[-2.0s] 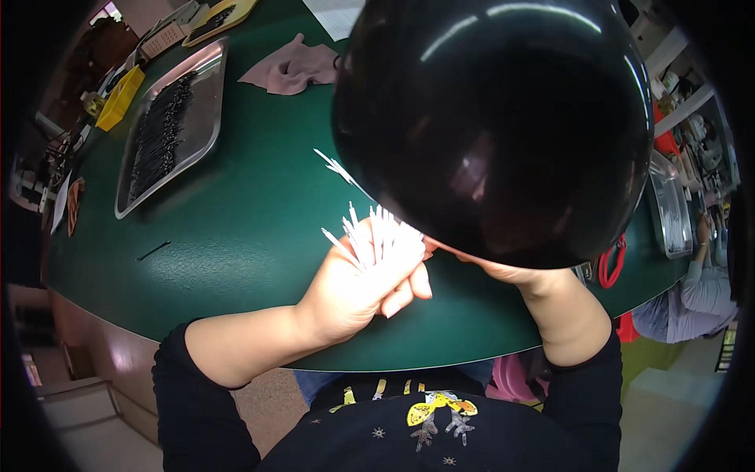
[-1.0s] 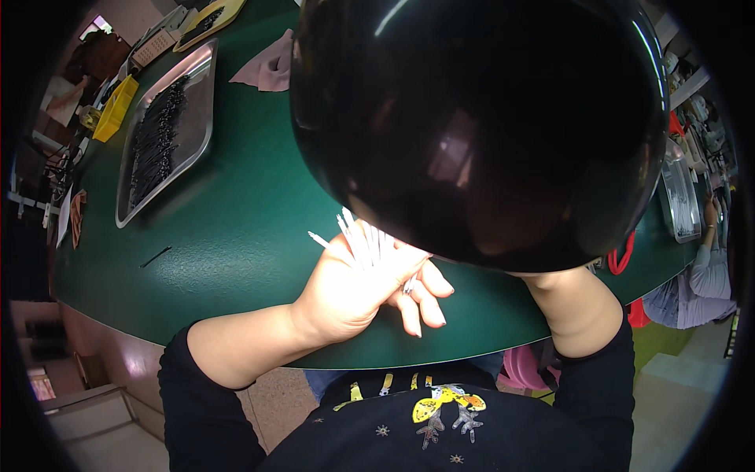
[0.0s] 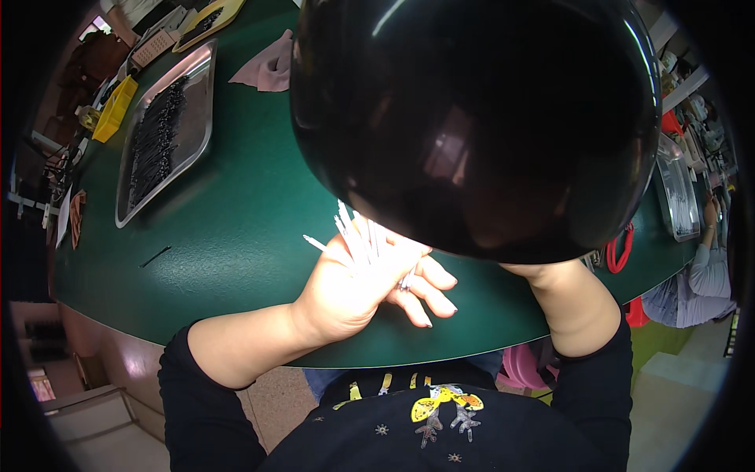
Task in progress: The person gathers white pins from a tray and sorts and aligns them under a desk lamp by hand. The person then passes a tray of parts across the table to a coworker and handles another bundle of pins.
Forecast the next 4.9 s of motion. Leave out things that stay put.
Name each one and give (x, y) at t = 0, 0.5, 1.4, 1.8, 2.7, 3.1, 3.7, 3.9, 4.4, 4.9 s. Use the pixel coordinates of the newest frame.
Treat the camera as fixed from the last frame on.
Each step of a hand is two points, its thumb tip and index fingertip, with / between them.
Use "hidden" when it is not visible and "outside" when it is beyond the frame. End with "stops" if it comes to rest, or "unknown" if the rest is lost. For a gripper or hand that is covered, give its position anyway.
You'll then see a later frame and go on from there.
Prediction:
small bundle of white pins: (362, 240) (365, 239) (357, 243) (361, 236) (357, 237) (361, 239) (370, 236) (381, 256) (383, 257) (358, 238)
left hand: (401, 251)/(437, 235) (414, 247)/(430, 267) (408, 244)/(412, 252) (404, 243)/(410, 244) (402, 239)/(408, 248) (403, 242)/(416, 268) (412, 248)/(433, 256) (406, 253)/(436, 264) (424, 258)/(430, 287) (406, 237)/(421, 274)
right hand: (444, 225)/(440, 208) (449, 211)/(446, 172) (446, 235)/(455, 241) (431, 214)/(431, 203) (435, 230)/(424, 207) (432, 238)/(423, 205) (430, 226)/(418, 191) (433, 217)/(415, 204) (413, 242)/(391, 182) (427, 224)/(419, 183)

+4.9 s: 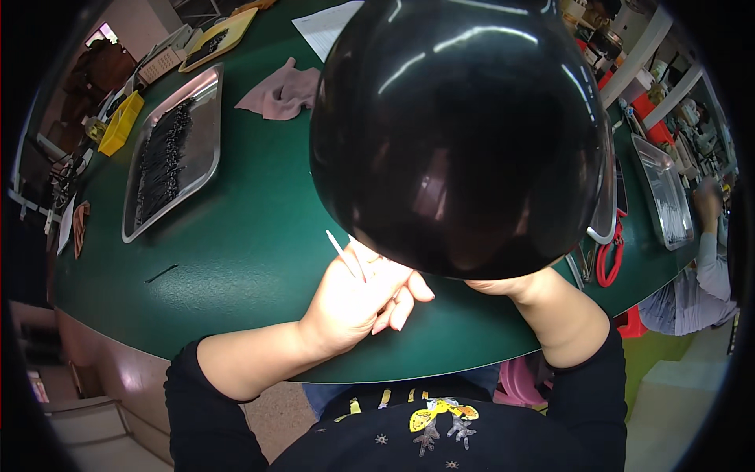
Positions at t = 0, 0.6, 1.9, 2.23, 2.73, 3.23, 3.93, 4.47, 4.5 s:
small bundle of white pins: (361, 262) (375, 265) (384, 274) (402, 282) (412, 282) (414, 281) (412, 283) (418, 285) (420, 285)
left hand: (405, 261)/(419, 295) (412, 272)/(427, 293) (423, 283)/(439, 299) (436, 302)/(454, 323) (419, 276)/(431, 281) (421, 272)/(439, 276) (412, 271)/(422, 275) (415, 272)/(434, 275) (416, 271)/(435, 275)
right hand: (424, 249)/(417, 213) (432, 259)/(424, 230) (420, 253)/(408, 254) (399, 270)/(392, 273) (419, 249)/(408, 255) (428, 255)/(416, 230) (449, 224)/(455, 230) (433, 239)/(422, 259) (429, 243)/(419, 262)

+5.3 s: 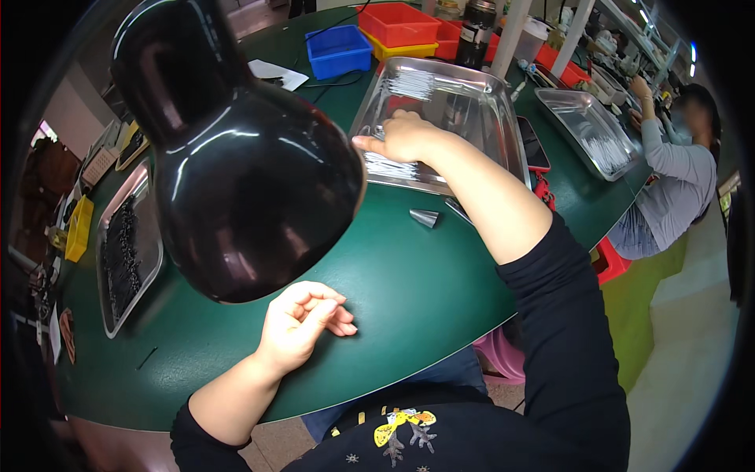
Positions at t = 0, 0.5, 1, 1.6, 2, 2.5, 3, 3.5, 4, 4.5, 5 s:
thick bundle of white pins: hidden hidden hidden hidden (602, 146) (608, 148) (618, 149) (471, 170) (339, 253) (318, 256) (293, 274)
left hand: (330, 301)/(338, 298) (316, 295)/(323, 293) (322, 307)/(322, 301) (320, 311)/(319, 309) (332, 309)/(331, 309) (346, 309)/(344, 309) (354, 311)/(351, 309) (331, 275)/(326, 259) (326, 283)/(310, 243) (261, 282)/(283, 234) (333, 309)/(300, 244)
right hand: (355, 140)/(393, 130) (581, 119)/(583, 129) (620, 156)/(619, 157) (585, 157)/(589, 152) (588, 154)/(596, 149) (595, 149)/(608, 145) (612, 146)/(622, 147) (460, 158)/(453, 159) (319, 274)/(320, 250) (296, 273)/(295, 252) (292, 299)/(276, 251)

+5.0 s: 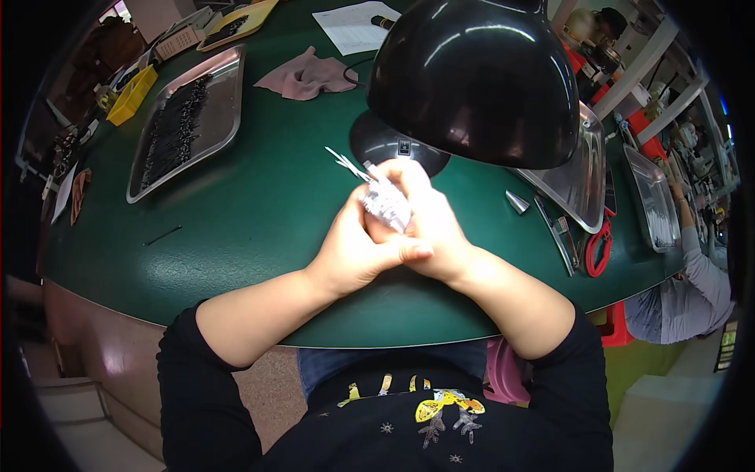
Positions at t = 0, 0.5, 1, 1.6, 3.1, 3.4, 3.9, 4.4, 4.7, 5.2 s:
thick bundle of white pins: (387, 203) (375, 207) (372, 209) (380, 204) (413, 242) (392, 217) (386, 222) (377, 229) stops
left hand: (423, 250)/(403, 179) (397, 196)/(402, 186) (405, 215)/(394, 208) (412, 222)/(395, 194) (422, 254)/(421, 233) (426, 234)/(421, 233) (420, 229)/(426, 229) (412, 235)/(423, 234) (407, 237)/(417, 235) (412, 242)/(417, 237)
right hand: (372, 227)/(376, 174) (372, 239)/(402, 142) (432, 212)/(455, 208) (425, 207)/(412, 201) (439, 216)/(414, 183) (437, 177)/(420, 183) (437, 186)/(427, 213) (424, 227)/(420, 217) (428, 229)/(423, 214) (444, 233)/(433, 207)

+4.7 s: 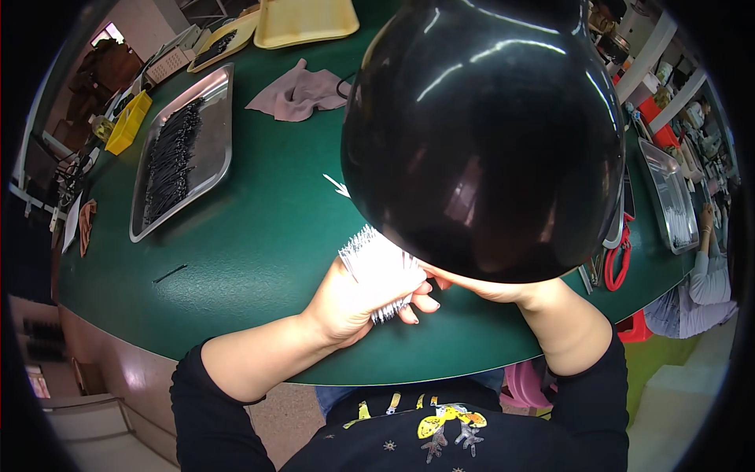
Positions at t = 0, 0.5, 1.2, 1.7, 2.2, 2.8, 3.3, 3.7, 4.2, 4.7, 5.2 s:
thick bundle of white pins: (380, 268) (382, 268) (383, 269) (379, 259) (402, 258) (395, 257) (394, 238) (456, 330) (446, 357) (418, 357) (395, 349)
metal tray of black parts: (183, 151) (183, 151) (183, 151) (183, 151) (183, 151) (183, 151) (183, 151) (183, 151) (182, 155) (203, 149) (208, 136)
left hand: (415, 276)/(425, 271) (420, 280)/(426, 272) (421, 281)/(424, 271) (424, 279)/(426, 268) (434, 277)/(432, 262) (433, 274)/(434, 263) (421, 251)/(423, 242) (463, 360)/(467, 343) (438, 381)/(434, 369) (420, 382)/(427, 370) (405, 380)/(408, 366)
right hand: (438, 264)/(432, 247) (454, 271)/(442, 242) (431, 270)/(425, 240) (450, 257)/(446, 194) (457, 238)/(445, 211) (452, 236)/(442, 212) (457, 193)/(437, 219) (331, 208)/(332, 218) (226, 164)/(234, 168) (238, 166)/(245, 165) (303, 225)/(301, 229)

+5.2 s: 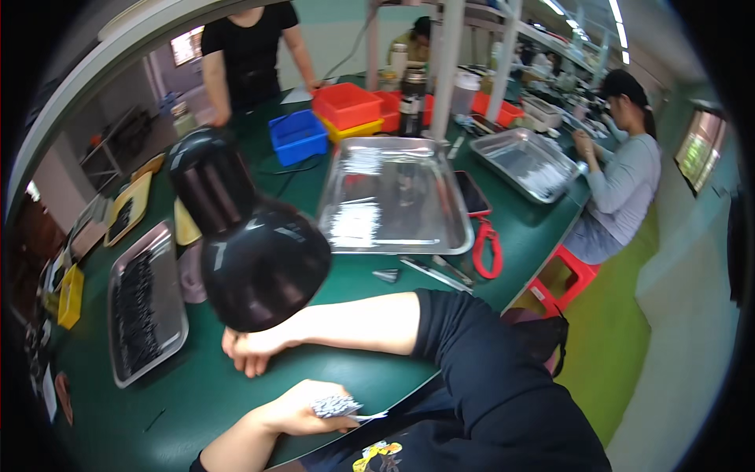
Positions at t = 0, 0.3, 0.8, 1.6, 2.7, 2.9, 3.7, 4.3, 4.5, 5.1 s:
thick bundle of white pins: (336, 408) (339, 405) (355, 388) (371, 389) (365, 389) (362, 386) (357, 385) (354, 387) (344, 383) (347, 380)
metal tray of black parts: (146, 302) (146, 302) (146, 302) (149, 309) (148, 310) (140, 309) (146, 239) (81, 187) hidden hidden
left hand: (357, 427)/(353, 417) (356, 424)/(356, 415) (373, 411)/(371, 399) (375, 414)/(377, 402) (370, 417)/(372, 404) (371, 416)/(372, 402) (365, 415)/(366, 404) (362, 417)/(363, 409) (354, 416)/(354, 407) (357, 409)/(356, 399)
right hand: (238, 349)/(239, 353) (309, 357)/(301, 360) (325, 361)/(317, 363) (199, 321)/(204, 327) (196, 319)/(200, 327) (181, 311)/(181, 320) (187, 239)/(185, 250) (212, 270)/(205, 251) (224, 275)/(218, 268) (217, 267)/(220, 261)

